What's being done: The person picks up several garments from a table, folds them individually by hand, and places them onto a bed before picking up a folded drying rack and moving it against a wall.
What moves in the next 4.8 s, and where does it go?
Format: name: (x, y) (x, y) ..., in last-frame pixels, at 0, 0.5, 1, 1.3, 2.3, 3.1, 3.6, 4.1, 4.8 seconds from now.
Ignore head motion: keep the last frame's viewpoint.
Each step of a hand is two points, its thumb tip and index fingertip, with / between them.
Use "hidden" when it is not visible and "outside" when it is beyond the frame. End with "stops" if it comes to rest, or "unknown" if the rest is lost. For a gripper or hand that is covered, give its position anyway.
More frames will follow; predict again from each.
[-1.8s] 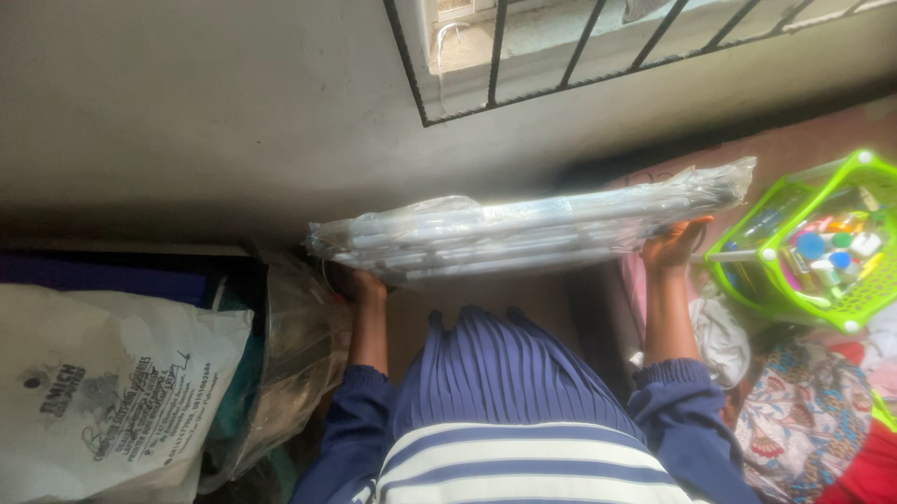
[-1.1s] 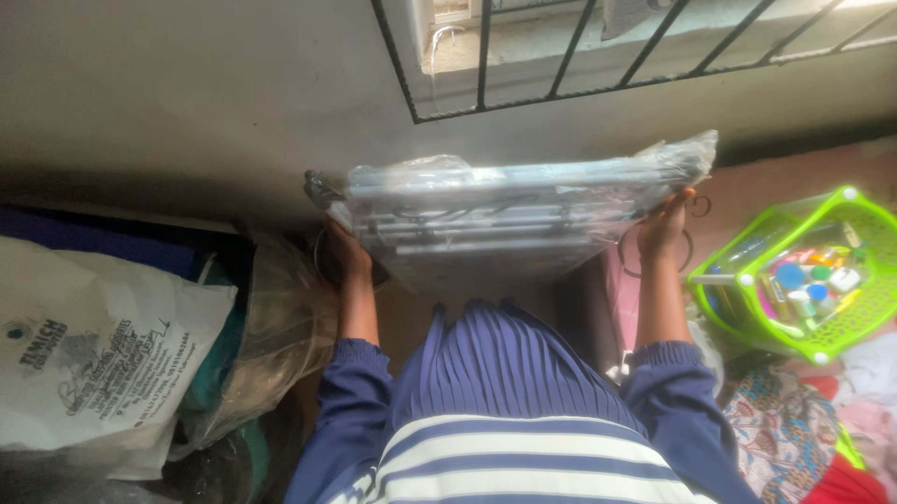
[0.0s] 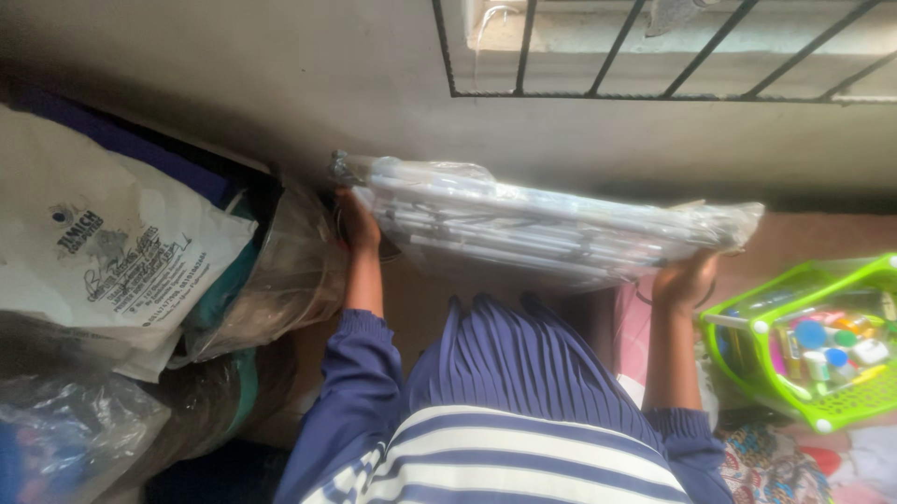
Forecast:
folded drying rack wrapped in clear plastic: (521, 231) (521, 235) (530, 258) (528, 267) (531, 259) (530, 196) (534, 172) (527, 170) (536, 175)
left hand: (342, 184)/(344, 175) (332, 187)/(338, 172) (329, 173)/(342, 160) (327, 173)/(344, 158) (330, 171)/(353, 148) (321, 150)/(340, 120) (342, 110)/(349, 112) (347, 109)/(364, 107) (402, 145)/(387, 131)
right hand: (720, 255)/(713, 221) (718, 269)/(721, 234) (752, 327)/(747, 282) (753, 346)/(760, 305) (728, 332)/(739, 301) (729, 193)/(717, 166) (730, 159)/(712, 135) (698, 142)/(699, 127) (676, 180)/(706, 164)

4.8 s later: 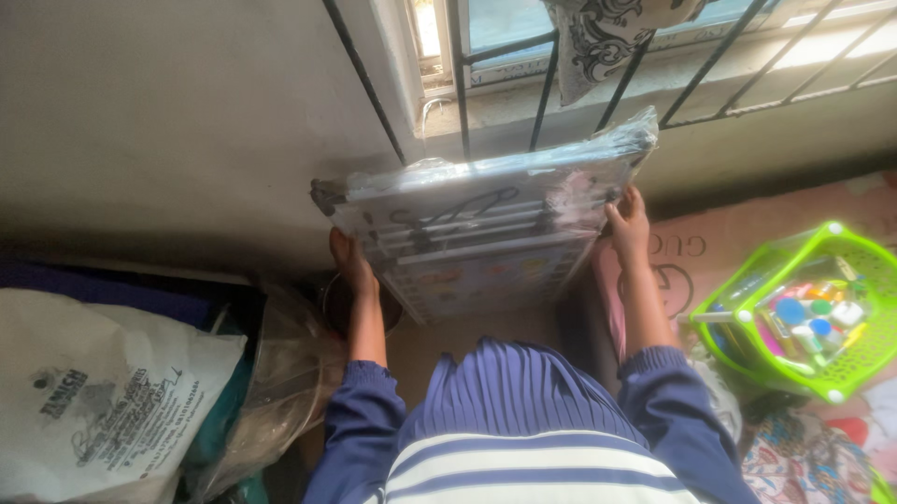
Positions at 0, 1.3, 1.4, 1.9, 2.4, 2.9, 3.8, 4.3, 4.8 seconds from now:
folded drying rack wrapped in clear plastic: (484, 230) (486, 250) stops
left hand: (354, 235)/(337, 225) (433, 314)/(438, 304) (437, 316)/(442, 307) (488, 333)/(492, 322) (588, 397)/(595, 384) (665, 451)/(671, 435) outside outside outside
right hand: (608, 203)/(629, 183) (613, 368)/(614, 354) (621, 377)/(622, 363) (691, 437)/(691, 420) outside outside outside outside outside

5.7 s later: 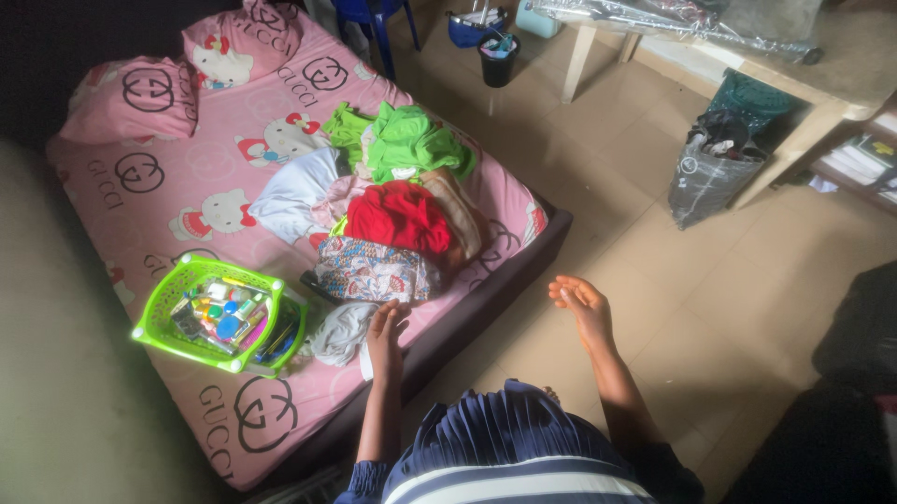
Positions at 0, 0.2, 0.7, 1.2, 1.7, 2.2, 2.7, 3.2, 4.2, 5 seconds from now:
left hand: (394, 311)/(396, 301) (402, 305)/(405, 295) (425, 296)/(428, 288) (473, 259)/(475, 252) (514, 233)/(515, 226) (541, 218)/(542, 213) (558, 192)/(560, 190) (568, 132)/(571, 131) (586, 84)/(590, 86) (656, 31)/(657, 36)
right hand: (563, 290)/(559, 279) (574, 288)/(569, 277) (598, 289)/(593, 279) (647, 261)/(640, 253) (684, 238)/(676, 230) (710, 239)/(702, 233) (728, 218)/(720, 215) (729, 156)/(720, 158) (733, 123)/(732, 123) (812, 67)/(811, 69)

